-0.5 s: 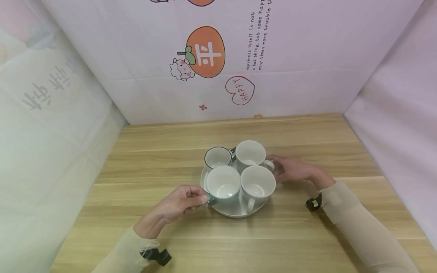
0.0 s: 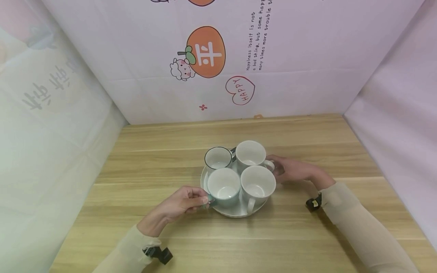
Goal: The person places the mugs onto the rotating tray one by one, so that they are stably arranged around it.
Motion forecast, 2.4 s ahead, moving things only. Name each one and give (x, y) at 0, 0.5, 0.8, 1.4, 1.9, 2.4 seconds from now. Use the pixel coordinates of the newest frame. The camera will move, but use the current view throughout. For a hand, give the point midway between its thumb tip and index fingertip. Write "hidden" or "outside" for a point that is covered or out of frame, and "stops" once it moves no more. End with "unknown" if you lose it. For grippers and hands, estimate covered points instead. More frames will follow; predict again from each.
left hand: (212, 202) (213, 201) (211, 201) (209, 198) (207, 190) (208, 187)

